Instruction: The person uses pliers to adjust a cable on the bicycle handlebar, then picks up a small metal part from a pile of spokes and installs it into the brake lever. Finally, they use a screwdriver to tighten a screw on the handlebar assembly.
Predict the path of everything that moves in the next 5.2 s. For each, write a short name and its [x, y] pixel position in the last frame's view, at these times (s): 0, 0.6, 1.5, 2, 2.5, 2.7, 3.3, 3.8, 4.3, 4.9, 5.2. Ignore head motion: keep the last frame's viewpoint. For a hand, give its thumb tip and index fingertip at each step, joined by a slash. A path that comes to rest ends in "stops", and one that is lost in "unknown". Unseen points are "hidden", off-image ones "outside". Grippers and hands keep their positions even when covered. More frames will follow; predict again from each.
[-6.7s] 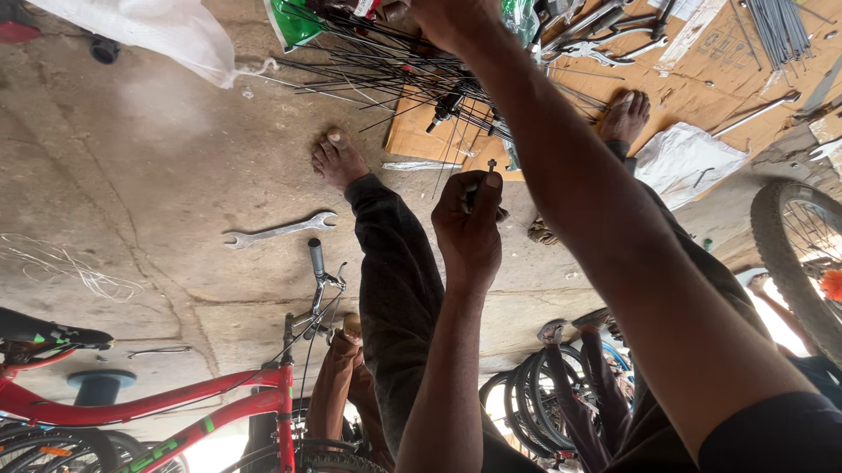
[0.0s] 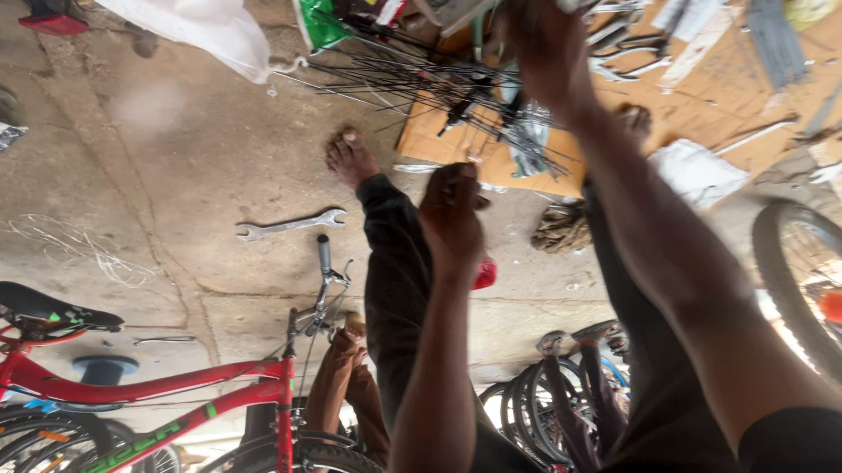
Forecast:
left hand: [468, 168]/[473, 168] [673, 417]/[681, 423] outside outside outside outside outside outside outside outside outside
right hand: [516, 15]/[503, 19] [752, 445]/[730, 421] outside outside outside outside outside outside outside outside outside

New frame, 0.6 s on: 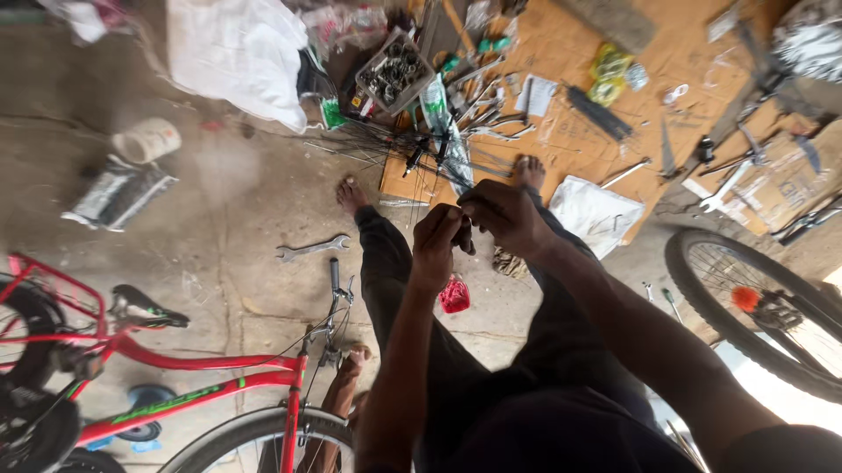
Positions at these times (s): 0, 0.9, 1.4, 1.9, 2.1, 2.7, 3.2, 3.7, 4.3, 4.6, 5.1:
left hand: [451, 214]/[462, 224] [841, 279]/[807, 283] outside outside outside outside outside outside outside outside outside
right hand: [470, 209]/[464, 205] outside outside outside outside outside outside outside outside outside outside

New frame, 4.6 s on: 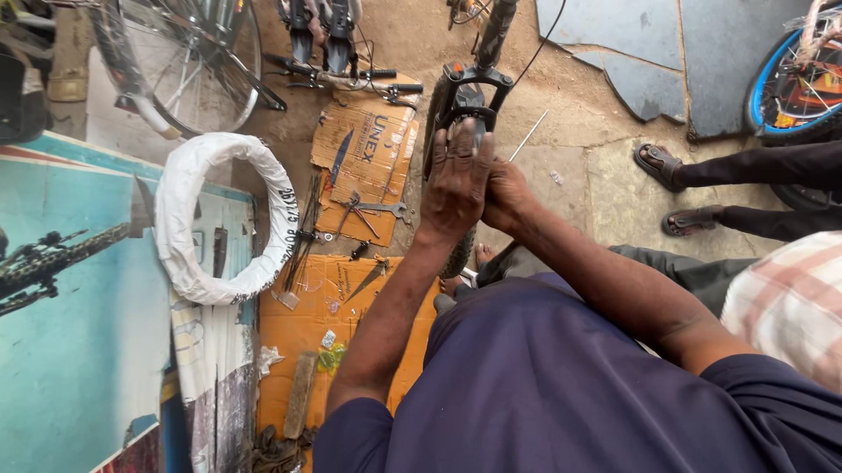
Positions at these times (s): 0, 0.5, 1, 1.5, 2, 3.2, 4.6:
left hand: [478, 163]/[488, 132] [530, 93]/[528, 60] [595, 51]/[582, 12] [618, 33]/[616, 31] [634, 16]/[633, 16] outside outside
right hand: [473, 155]/[458, 153] [512, 92]/[495, 90] [578, 45]/[570, 54] [641, 29]/[620, 36] outside outside outside

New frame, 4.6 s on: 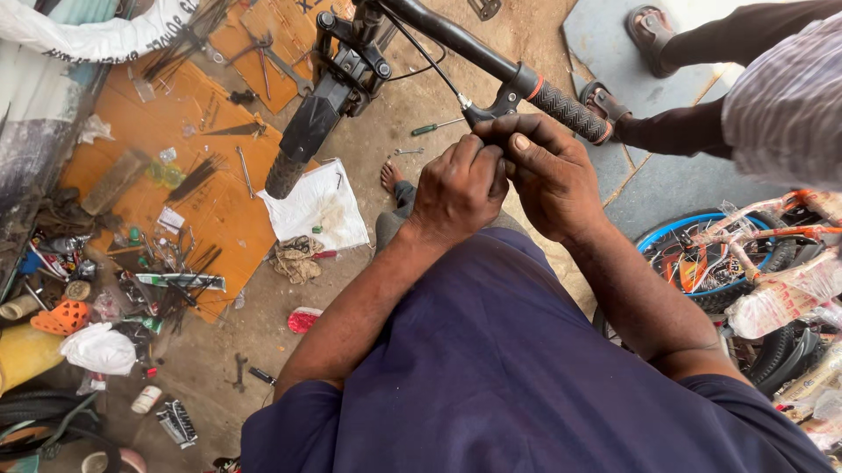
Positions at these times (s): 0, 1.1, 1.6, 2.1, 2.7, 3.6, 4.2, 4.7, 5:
black bicycle with orange reflectors: [364, 33] [354, 31] [363, 62] [360, 78] [365, 54] [368, 44] [370, 39] [373, 41] [372, 47]
left hand: [498, 162]/[491, 156] [509, 104]/[528, 96] [519, 96]/[541, 92] [487, 96]/[526, 98] [473, 94]/[528, 102] [471, 94]/[525, 102] [470, 87]/[516, 106] [474, 95]/[525, 95] [475, 94]/[525, 94]
right hand: [519, 138]/[499, 124] [515, 102]/[539, 83] [532, 102]/[551, 70] [535, 94]/[545, 92] [534, 98]/[549, 94] [535, 113]/[542, 100] [516, 98]/[542, 88] [541, 107]/[549, 96] [531, 99]/[550, 89]

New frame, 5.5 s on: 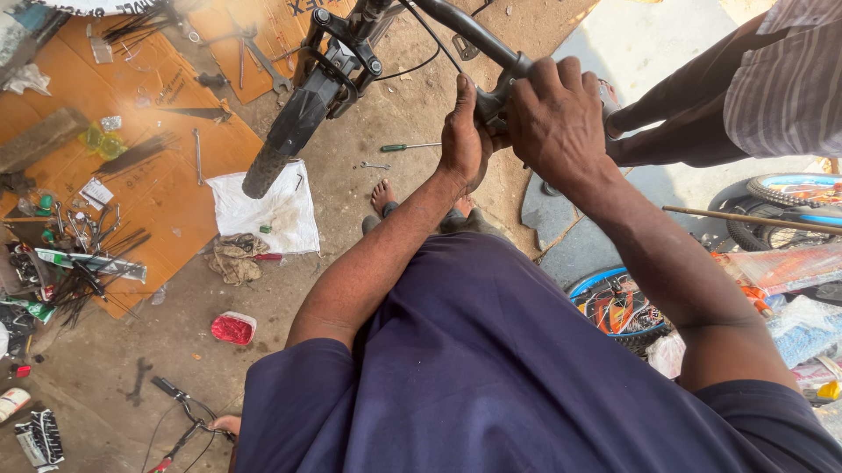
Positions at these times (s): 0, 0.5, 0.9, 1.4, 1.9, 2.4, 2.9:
black bicycle with orange reflectors: [359, 29] [341, 34] [334, 46] [340, 33] [343, 43] [335, 78] [349, 71]
left hand: [459, 83]/[510, 102] [468, 83]/[517, 100] [474, 81]/[508, 94] [473, 80]/[508, 95] [475, 82]/[505, 96] [498, 88]/[511, 95] [533, 84]/[529, 81]
right hand: [511, 104]/[526, 94] [518, 97]/[542, 104] [517, 103]/[534, 93] [523, 99]/[546, 96] [513, 102]/[536, 96] [524, 77]/[553, 82] [450, 44]/outside

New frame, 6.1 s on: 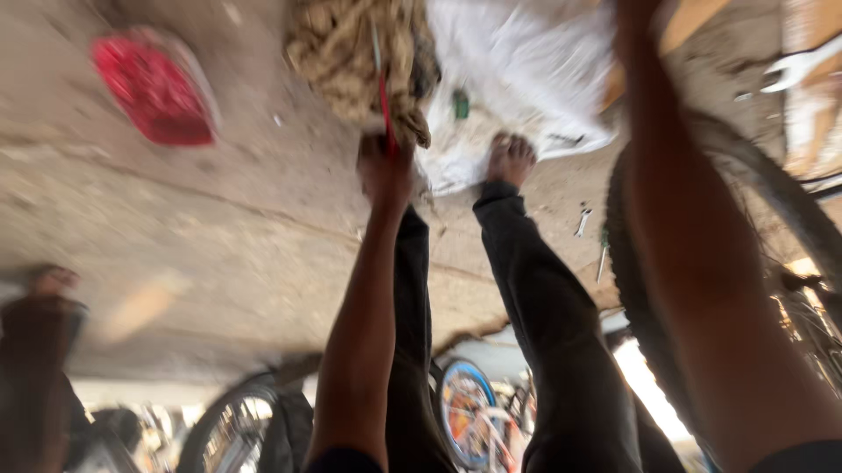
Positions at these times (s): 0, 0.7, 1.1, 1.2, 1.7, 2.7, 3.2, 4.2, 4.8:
red-handled screwdriver: [384, 102] outside outside outside outside outside outside outside outside
black bicycle with orange reflectors: [737, 250] [737, 250] [737, 250] [737, 250] [737, 250] outside outside outside outside
left hand: [410, 143]/[391, 146] outside outside outside outside outside outside outside outside
right hand: [627, 6]/outside outside outside outside outside outside outside outside outside

